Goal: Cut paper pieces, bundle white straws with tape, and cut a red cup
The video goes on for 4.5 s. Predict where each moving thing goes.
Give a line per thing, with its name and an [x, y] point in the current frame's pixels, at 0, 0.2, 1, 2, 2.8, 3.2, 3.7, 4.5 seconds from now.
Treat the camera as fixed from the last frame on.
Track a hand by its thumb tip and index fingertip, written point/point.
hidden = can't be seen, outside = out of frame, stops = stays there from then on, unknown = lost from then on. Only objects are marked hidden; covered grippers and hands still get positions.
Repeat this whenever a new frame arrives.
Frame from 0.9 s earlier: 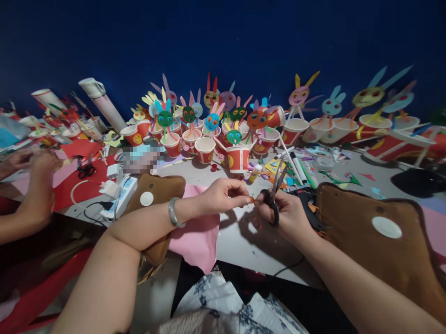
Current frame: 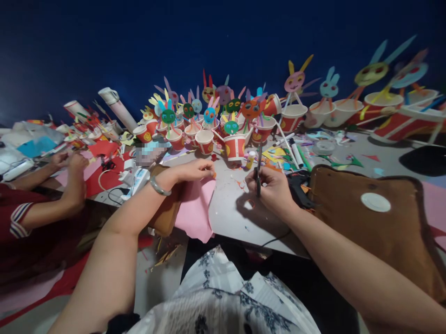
black-handled scissors: [259, 171] [258, 169] [253, 173] [256, 173] [301, 156] [322, 149] [332, 147] [279, 156]
small orange paper cutout: [214, 174] [204, 175] [201, 191] [200, 190] hidden hidden hidden hidden
orange paper piece: hidden hidden hidden [269, 175] [269, 175] [269, 175] [279, 169] [241, 164]
left hand: [215, 175]/[212, 177] [206, 173]/[202, 175] [200, 189]/[199, 190] [194, 184]/[199, 185] unknown
right hand: [249, 182]/[249, 183] [248, 180]/[252, 184] [247, 184]/[247, 184] [247, 182]/[248, 184] [272, 162]/[273, 167] [287, 156]/[288, 164] [293, 154]/[293, 160] [258, 162]/[265, 174]

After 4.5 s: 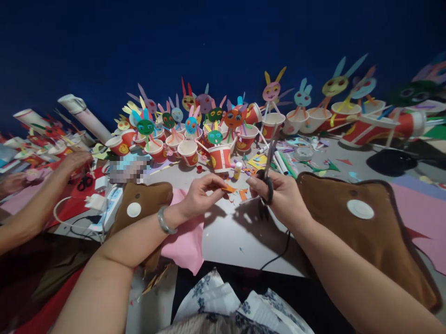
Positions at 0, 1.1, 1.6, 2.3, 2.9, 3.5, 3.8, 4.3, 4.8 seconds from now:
black-handled scissors: [267, 172] [252, 182] [257, 181] [257, 180] [236, 194] stops
orange paper piece: [229, 188] [214, 202] [216, 200] [197, 179] [197, 179] [198, 184] stops
left hand: [227, 189]/[225, 187] [233, 200]/[228, 199] [232, 199]/[227, 199] [213, 173]/[210, 178] [215, 177]/[210, 182] [218, 183]/[213, 188] [219, 183]/[214, 189] [220, 187]/[213, 188] [218, 184]/[211, 184]
right hand: [246, 178]/[254, 191] [231, 200]/[240, 200] [237, 195]/[243, 196] [235, 193]/[240, 194] [224, 210]/[235, 210] [223, 212]/[234, 211] stops

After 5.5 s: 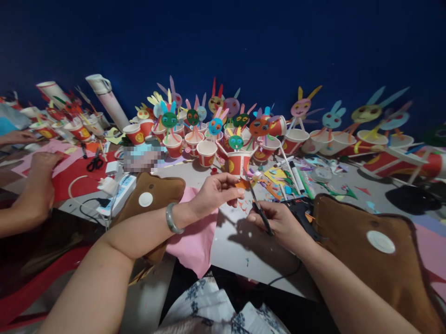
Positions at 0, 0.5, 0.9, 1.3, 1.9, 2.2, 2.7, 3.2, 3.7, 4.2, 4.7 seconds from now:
left hand: [247, 189]/[237, 185] [243, 186]/[235, 185] [242, 185]/[235, 185] [240, 186]/[234, 185] [238, 192]/[234, 190] [237, 192]/[234, 190] [236, 193]/[234, 191] [245, 193]/[238, 190] [245, 194]/[235, 191] [243, 190]/[234, 189] [240, 192]/[234, 190]
right hand: [243, 216]/[257, 222] [242, 218]/[257, 223] [242, 216]/[258, 225] [242, 217]/[257, 224] [240, 223]/[252, 226] [240, 223]/[253, 227] [240, 222]/[255, 227] [241, 219]/[254, 225] [241, 221]/[257, 226] [241, 219]/[258, 226] [240, 225]/[256, 226]

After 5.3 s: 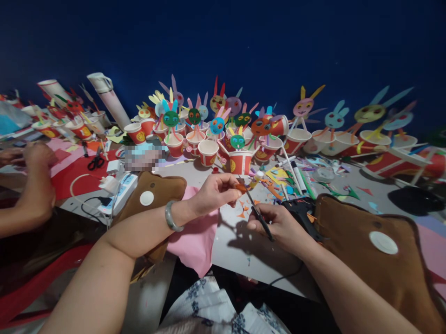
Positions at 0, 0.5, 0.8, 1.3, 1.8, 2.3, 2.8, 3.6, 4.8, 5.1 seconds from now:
orange paper piece: [241, 188] [241, 187] [241, 186] [241, 184] [239, 186] [239, 185] [237, 184] [237, 182] stops
left hand: [242, 194]/[237, 191] [243, 192]/[235, 191] [249, 194]/[237, 193] [246, 192]/[234, 191] [245, 190]/[235, 190] [245, 191]/[236, 189] [242, 189]/[234, 188] [237, 178]/[234, 186] [240, 185]/[232, 185] [240, 184]/[232, 184]

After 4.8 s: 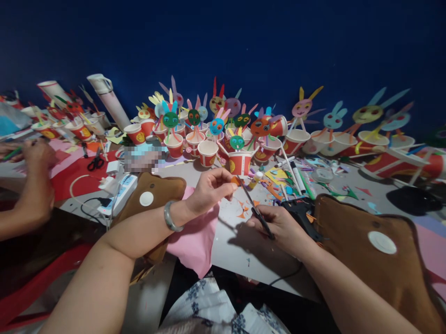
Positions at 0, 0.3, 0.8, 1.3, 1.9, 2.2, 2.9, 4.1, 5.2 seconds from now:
black-handled scissors: [254, 206] [253, 206] [272, 196] [272, 197] [273, 197] [255, 207] stops
orange paper piece: [236, 181] [235, 181] [244, 191] [251, 210] [251, 202] [245, 190] stops
left hand: [239, 185]/[231, 185] [239, 184]/[231, 184] [247, 196]/[238, 196] [254, 213]/[245, 212] [256, 202]/[245, 203] [250, 189]/[241, 191] [250, 190]/[242, 193] stops
right hand: [242, 218]/[261, 229] [243, 217]/[262, 229] [250, 209]/[256, 215] [250, 210]/[256, 216] [251, 208]/[256, 213] [240, 223]/[246, 215] [239, 220]/[247, 221] [241, 219]/[250, 223] [243, 219]/[254, 225]

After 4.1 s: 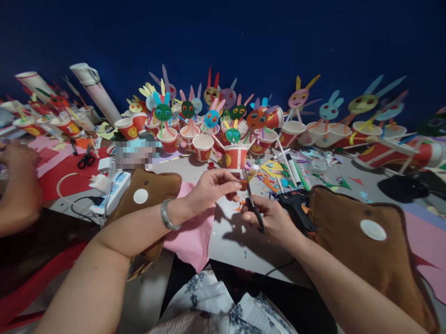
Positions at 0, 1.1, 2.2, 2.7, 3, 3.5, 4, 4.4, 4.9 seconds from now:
black-handled scissors: [252, 199] [251, 199] [256, 193] [270, 189] [271, 187] [268, 190] [272, 189] [270, 189] [268, 191]
orange paper piece: [242, 186] [241, 183] [238, 183] [247, 199] [249, 200] [247, 204] [246, 195] [247, 198] [247, 203]
left hand: [246, 184]/[237, 187] [248, 186]/[236, 186] [241, 183]/[234, 186] [251, 199]/[241, 203] [243, 183]/[243, 200] [254, 209]/[243, 209] [248, 193]/[244, 203] [252, 198]/[245, 204] [252, 207]/[243, 206]
right hand: [238, 213]/[247, 216] [239, 213]/[250, 219] [241, 206]/[256, 216] [247, 200]/[251, 205] [247, 200]/[254, 209] [245, 202]/[253, 211] [248, 199]/[252, 203] [245, 200]/[251, 204] [247, 201]/[252, 207]

